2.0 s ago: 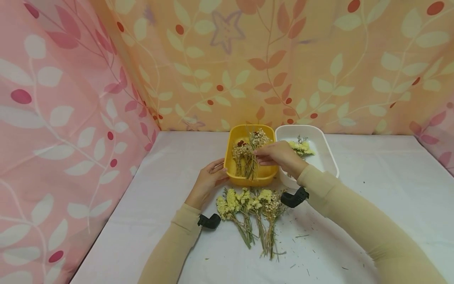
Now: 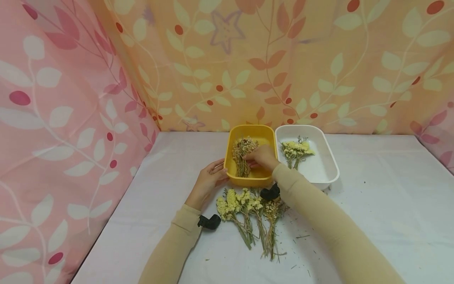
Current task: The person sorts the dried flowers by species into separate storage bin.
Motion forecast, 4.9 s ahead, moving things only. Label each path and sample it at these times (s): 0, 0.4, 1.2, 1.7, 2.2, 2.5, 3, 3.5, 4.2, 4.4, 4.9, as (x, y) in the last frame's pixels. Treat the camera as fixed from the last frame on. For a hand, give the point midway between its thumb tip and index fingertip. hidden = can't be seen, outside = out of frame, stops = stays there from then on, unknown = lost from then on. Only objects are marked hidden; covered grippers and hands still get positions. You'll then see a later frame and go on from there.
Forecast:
right hand: (243, 159) (248, 153) (268, 175) (276, 190) (280, 204) (281, 215) (282, 223) (278, 227) (273, 221) (272, 220) (267, 217)

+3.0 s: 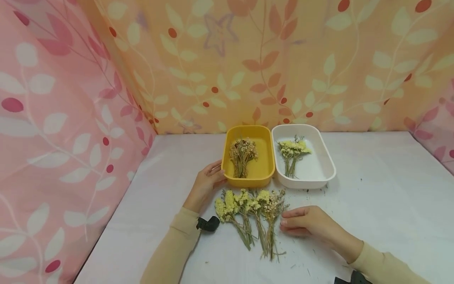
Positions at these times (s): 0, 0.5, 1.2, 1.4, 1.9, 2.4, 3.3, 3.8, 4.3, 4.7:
cream dried flower bunch with red bloom: (271, 223) (271, 223) (269, 222) (269, 222) (266, 219) (271, 219) (285, 220) (291, 219) (289, 208) (283, 189)
right hand: (281, 222) (277, 226) (271, 221) (271, 220) (266, 217) (271, 218) (285, 220) (291, 219) (290, 206) (285, 188)

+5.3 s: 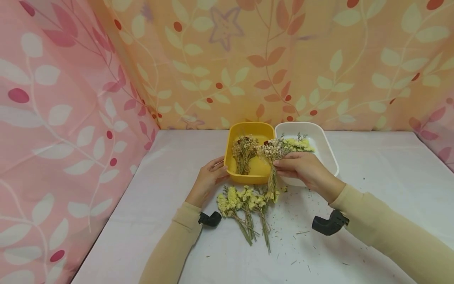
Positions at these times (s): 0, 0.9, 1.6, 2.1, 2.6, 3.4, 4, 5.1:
cream dried flower bunch with red bloom: (273, 166) (260, 148) (255, 148) (252, 151) (252, 152) (252, 154) (258, 153) (258, 153)
right hand: (274, 164) (261, 144) (255, 143) (252, 148) (252, 150) (254, 152) (262, 162) (275, 199)

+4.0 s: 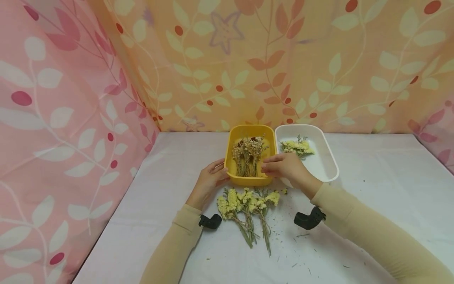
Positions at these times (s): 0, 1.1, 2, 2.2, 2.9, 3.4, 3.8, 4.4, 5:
yellow dried flower bunch: (263, 219) (263, 219) (263, 219) (263, 219) (264, 218) (263, 218) (261, 218) (264, 221) (273, 219)
right hand: (262, 164) (275, 201) (271, 218) (268, 220) (262, 220) (261, 221) (259, 219) (262, 222) (271, 223)

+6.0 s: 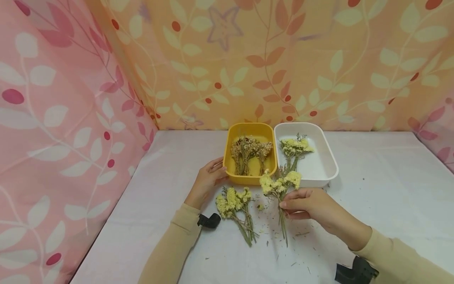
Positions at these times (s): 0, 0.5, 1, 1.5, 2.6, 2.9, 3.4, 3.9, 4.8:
yellow dried flower bunch: (281, 204) (287, 189) (293, 171) (296, 157) (292, 152) (291, 154) (291, 156) stops
right hand: (280, 207) (286, 192) (293, 173) (297, 158) (291, 152) (290, 155) (290, 158) (292, 158) (289, 164)

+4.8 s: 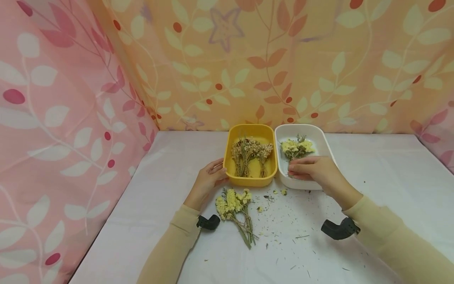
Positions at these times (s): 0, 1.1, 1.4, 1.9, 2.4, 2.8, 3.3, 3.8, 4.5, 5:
yellow dried flower bunch: (246, 215) (246, 215) (246, 215) (246, 215) (246, 215) (246, 215) (246, 215) (246, 215) (253, 213) (260, 212)
right hand: (289, 166) (265, 196) (261, 200) (256, 205) (253, 210) (248, 212) (245, 214) (244, 217) (251, 215) (258, 213)

